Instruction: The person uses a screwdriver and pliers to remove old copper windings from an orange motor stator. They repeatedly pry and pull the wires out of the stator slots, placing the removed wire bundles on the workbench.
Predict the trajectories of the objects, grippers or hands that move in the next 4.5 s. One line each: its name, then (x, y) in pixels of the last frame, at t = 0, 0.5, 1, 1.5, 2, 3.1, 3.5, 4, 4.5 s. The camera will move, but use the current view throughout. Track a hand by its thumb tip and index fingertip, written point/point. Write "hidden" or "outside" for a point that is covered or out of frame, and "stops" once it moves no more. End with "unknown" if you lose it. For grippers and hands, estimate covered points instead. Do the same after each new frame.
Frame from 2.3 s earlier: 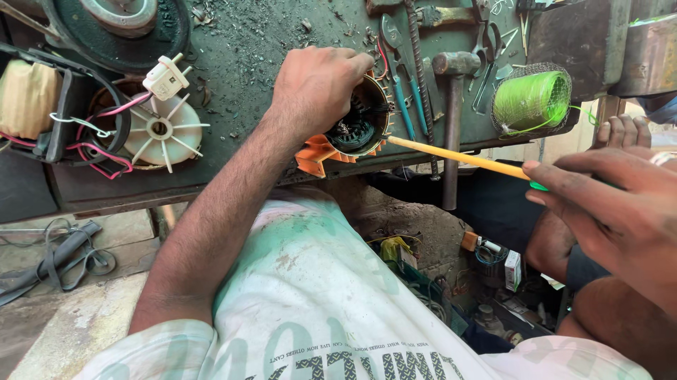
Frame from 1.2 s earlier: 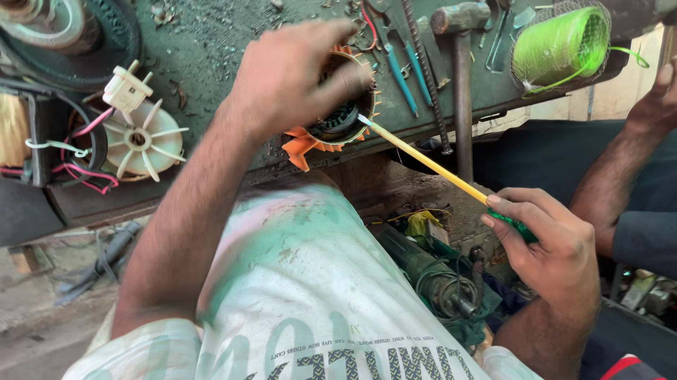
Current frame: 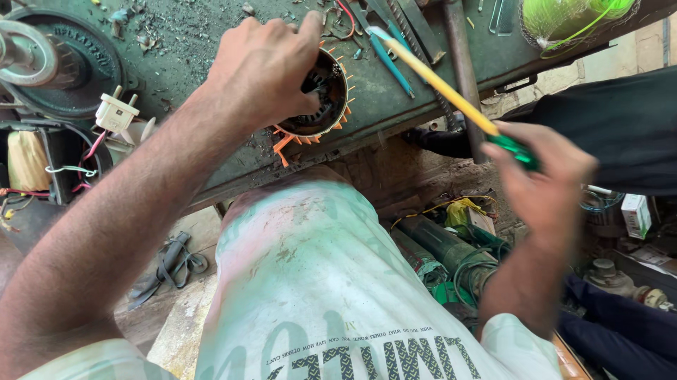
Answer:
orange finned motor stator: (309, 97) (310, 94) (295, 88) (295, 88) (295, 88) (326, 105) (338, 107) stops
yellow screwdriver with green handle: (453, 96) (295, 34) stops
pliers with blue handles: (383, 38) (383, 38) (388, 20) (464, 119) (368, 112) (380, 148) (389, 154) (395, 166) (391, 161)
left hand: (306, 100)/(302, 29) (325, 86)/(313, 10) (348, 93)/(339, 64) (438, 172)/(441, 117) (410, 150)/(422, 157) (338, 30)/(328, 27) (318, 60)/(323, 50) (320, 67)/(322, 34) (315, 63)/(317, 49)
right hand: (487, 145)/(505, 126) (366, 73)/(372, 62) (403, 30)/(412, 21) (520, 141)/(535, 106) (401, 110)/(420, 88) (423, 191)/(411, 174) (400, 230)/(413, 214) (399, 235)/(420, 220) (398, 216)/(421, 220)

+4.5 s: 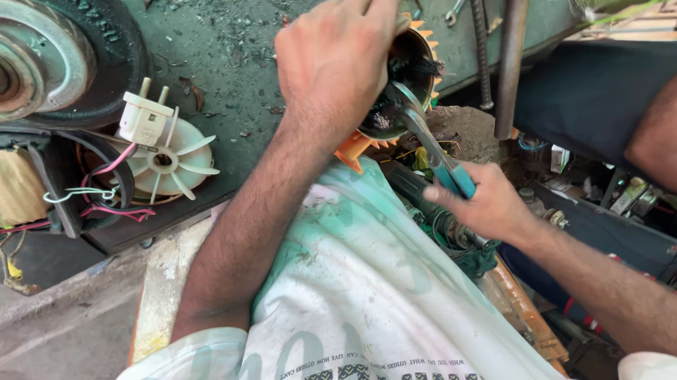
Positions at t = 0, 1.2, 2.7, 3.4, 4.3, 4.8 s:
orange finned motor stator: (386, 87) (371, 71) (371, 71) (378, 88) (369, 73) (365, 65)
pliers with blue handles: (432, 146) (433, 145) (438, 148) (425, 167) (418, 148) (467, 145)
left hand: (370, 30)/(377, 15) (474, 216)/(486, 188) (407, 157)/(385, 129) (382, 45)/(371, 29) (374, 22)/outside (370, 15)/outside
right hand: (426, 196)/(446, 199) (460, 234)/(448, 198) (449, 197)/(430, 184) (431, 203)/(423, 204) (431, 179)/(432, 151) (492, 187)/(502, 156)

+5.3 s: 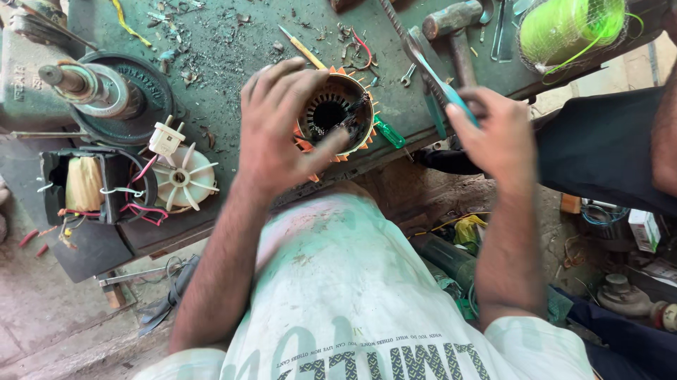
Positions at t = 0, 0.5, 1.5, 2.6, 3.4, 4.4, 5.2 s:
yellow screwdriver with green handle: (323, 69) (323, 69) (323, 69) (384, 107) (468, 144) (445, 171) (456, 165)
pliers with blue handles: (436, 82) (389, 61) (393, 73) stops
left hand: (340, 132)/(321, 73) (341, 142)/(341, 64) (319, 136)/(336, 79) (348, 62)/(332, 36) (352, 68)/(337, 48) (344, 77)/(330, 55) (339, 78)/(326, 57)
right hand: (451, 109)/(460, 92) (396, 69)/(403, 46) (345, 101)/(381, 55) (400, 128)/(404, 108) (529, 165)/(504, 133) (493, 208)/(494, 181) (504, 191)/(496, 165)

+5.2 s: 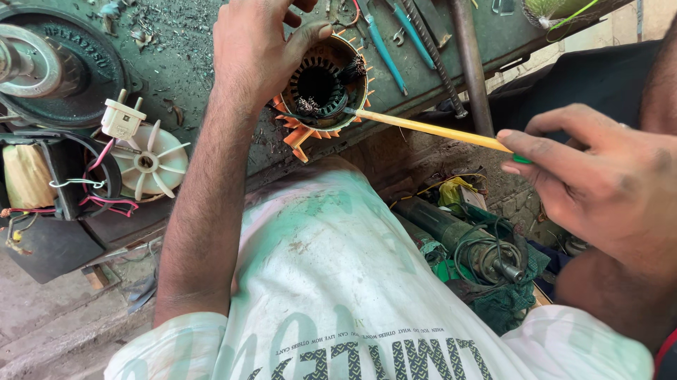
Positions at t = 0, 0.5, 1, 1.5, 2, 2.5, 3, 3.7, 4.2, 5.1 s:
yellow screwdriver with green handle: (465, 137) (445, 151) (474, 146) (461, 140) (425, 143) (465, 148) (463, 150) (397, 151) (355, 73) (332, 28)
left hand: (324, 32)/(308, 6) (322, 34)/(306, 13) (320, 33)/(306, 10) (320, 33)/(307, 6) (325, 36)/(309, 19) (325, 30)/(309, 6) (321, 29)/(308, 12) (329, 30)/(317, 18) (328, 26)/(309, 26) outside
right hand: (513, 163)/(507, 135) (488, 188)/(493, 162) (505, 175)/(499, 146) (484, 171)/(483, 141) (457, 176)/(465, 155) (497, 178)/(494, 167) (499, 190)/(490, 182) (406, 160)/(410, 149) unknown

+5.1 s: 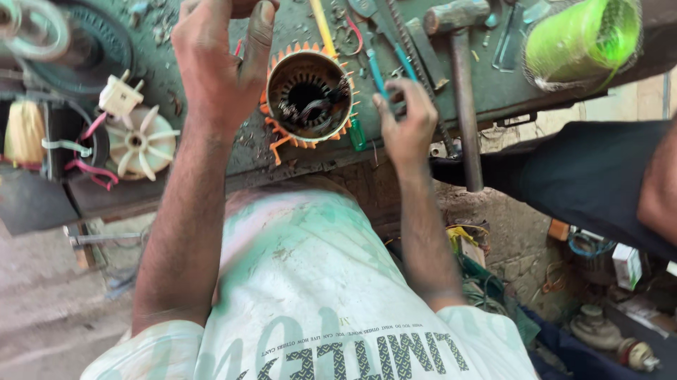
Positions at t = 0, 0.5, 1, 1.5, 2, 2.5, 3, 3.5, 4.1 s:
orange finned motor stator: (307, 99) (307, 99) (307, 99) (307, 99) (307, 99) (307, 99) (325, 123) (322, 116) (320, 111)
pliers with blue handles: (381, 44) (400, 63) (395, 159) (251, 137) (234, 123) (279, 151) (338, 172) (350, 185) (351, 188)
left hand: (262, 11)/(257, 8) (345, 106)/(339, 89) (427, 175)/(425, 174) (404, 181)/(414, 189) (395, 172)/(409, 184) (334, 114)/(329, 100) (342, 105)/(335, 95) (332, 105)/(329, 99) (327, 101)/(326, 92)
right hand: (374, 100)/(387, 90) (434, 102)/(442, 98) (530, 193)/(544, 160) (392, 117)/(408, 93) (391, 127)/(409, 111) (411, 212)/(425, 188) (378, 260)/(405, 251) (369, 268)/(396, 263) (370, 257)/(388, 254)

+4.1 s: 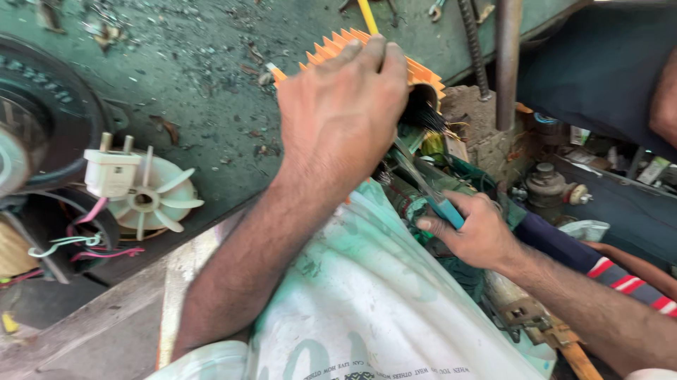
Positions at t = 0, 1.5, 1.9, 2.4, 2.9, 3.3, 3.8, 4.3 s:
orange finned motor stator: (368, 95) (377, 125) (377, 125) (354, 91) (354, 91) (354, 91) (354, 91) (361, 99)
pliers with blue handles: (421, 185) (417, 194) (417, 196) (435, 187) (433, 163) (434, 165) (435, 160) (430, 163)
left hand: (374, 78)/(372, 65) (420, 137)/(422, 119) (421, 141)/(424, 123) (433, 183)/(400, 174) (452, 238)/(474, 191) (458, 238)/(485, 198) (423, 243)/(413, 220) (401, 41)/(381, 10)
right hand: (419, 223)/(430, 211) (409, 220)/(430, 215) (413, 225)/(428, 215) (430, 232)/(439, 194) (465, 240)/(458, 212) (450, 252)/(458, 213) (459, 222)/(443, 189) (453, 221)/(427, 186)

